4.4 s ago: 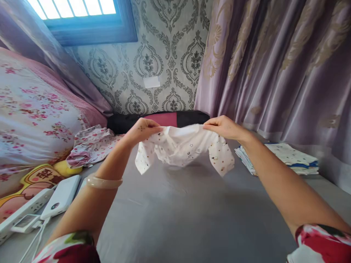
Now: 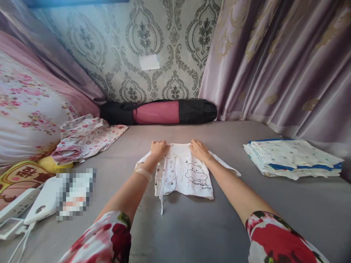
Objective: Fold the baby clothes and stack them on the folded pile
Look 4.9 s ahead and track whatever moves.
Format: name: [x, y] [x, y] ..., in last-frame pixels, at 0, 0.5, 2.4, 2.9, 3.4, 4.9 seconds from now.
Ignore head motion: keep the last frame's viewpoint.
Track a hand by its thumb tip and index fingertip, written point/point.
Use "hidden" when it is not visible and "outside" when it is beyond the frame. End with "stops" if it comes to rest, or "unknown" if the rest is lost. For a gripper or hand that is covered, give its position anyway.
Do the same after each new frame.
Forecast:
left hand: [169, 145]/[165, 147] [158, 151]/[156, 150] [91, 188]/[82, 184] [90, 197]/[80, 195] [119, 196]/[118, 200] [159, 146]/[159, 146]
right hand: [191, 145]/[191, 146] [207, 152]/[209, 153] [235, 174]/[237, 158] unknown

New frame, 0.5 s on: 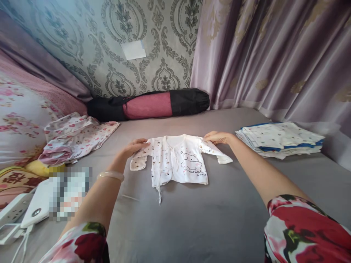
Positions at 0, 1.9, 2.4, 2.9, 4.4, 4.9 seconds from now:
left hand: [152, 144]/[150, 144] [87, 187]/[76, 184] [87, 195]/[77, 195] [116, 191]/[116, 195] [153, 140]/[153, 140] unknown
right hand: [201, 141]/[203, 142] [228, 159]/[229, 144] unknown

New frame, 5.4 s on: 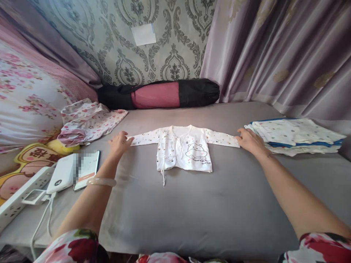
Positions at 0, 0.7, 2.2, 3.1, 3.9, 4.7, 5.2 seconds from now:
left hand: [134, 138]/[130, 137] [161, 166]/[160, 161] [154, 169]/[157, 167] [155, 166]/[161, 161] [169, 163]/[169, 165] [184, 171]/[185, 172] [171, 160]/[173, 161]
right hand: [234, 137]/[234, 134] [209, 165]/[206, 159] [212, 167]/[207, 159] [205, 168]/[196, 166] [182, 161]/[183, 163] [179, 158]/[180, 158] [180, 138]/[181, 140]

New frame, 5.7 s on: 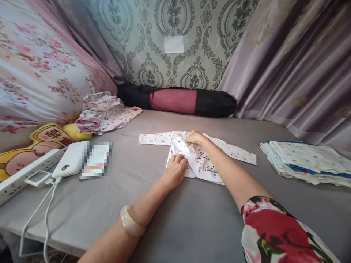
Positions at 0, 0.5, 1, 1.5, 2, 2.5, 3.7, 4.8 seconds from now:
white baby shirt with cartoon print: [193, 155] [193, 155] [192, 155] [194, 156] [195, 155] [197, 156] [197, 154] [200, 156]
left hand: [185, 167]/[189, 164] [185, 167]/[190, 163] [189, 171]/[191, 165] [183, 164]/[183, 154] [183, 166]/[182, 156] [186, 166]/[188, 168] [184, 164]/[189, 164] [199, 156]/[197, 158]
right hand: [189, 144]/[189, 141] [191, 141]/[189, 139] [186, 133]/[185, 133] [178, 137]/[176, 134] [177, 136]/[176, 132] [200, 140]/[202, 134] [201, 173]/[192, 173] [218, 160]/[215, 162]

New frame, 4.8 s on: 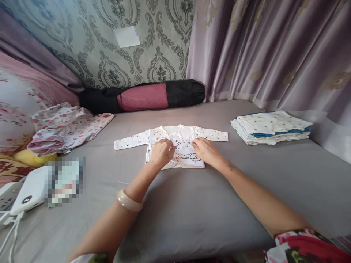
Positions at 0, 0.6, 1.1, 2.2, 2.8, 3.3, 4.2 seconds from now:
left hand: [175, 147]/[175, 149] [185, 156]/[180, 144] [179, 162]/[175, 151] [138, 148]/[138, 153] [147, 150]/[145, 150] [151, 158]/[145, 155] [170, 151]/[161, 142]
right hand: [193, 146]/[192, 148] [186, 149]/[186, 139] [183, 149]/[183, 139] [177, 151]/[179, 141] [177, 151]/[178, 142] [177, 151]/[178, 142] [156, 135]/[157, 130]

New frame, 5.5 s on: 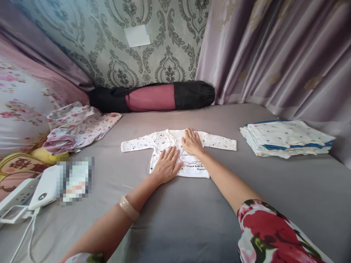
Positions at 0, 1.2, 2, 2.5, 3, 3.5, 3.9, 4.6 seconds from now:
left hand: [181, 163]/[179, 151] [197, 141]/[200, 134] [198, 141]/[200, 137] [200, 142]/[201, 136] [204, 143]/[201, 135] [205, 145]/[202, 134] [198, 141]/[194, 132] [170, 143]/[172, 138]
right hand: [182, 137]/[186, 130] [201, 142]/[202, 135] [234, 145]/[235, 145] [234, 133]/[235, 131] [237, 131]/[236, 131] [222, 122]/[223, 122] [206, 123]/[207, 123] [182, 135]/[181, 134]

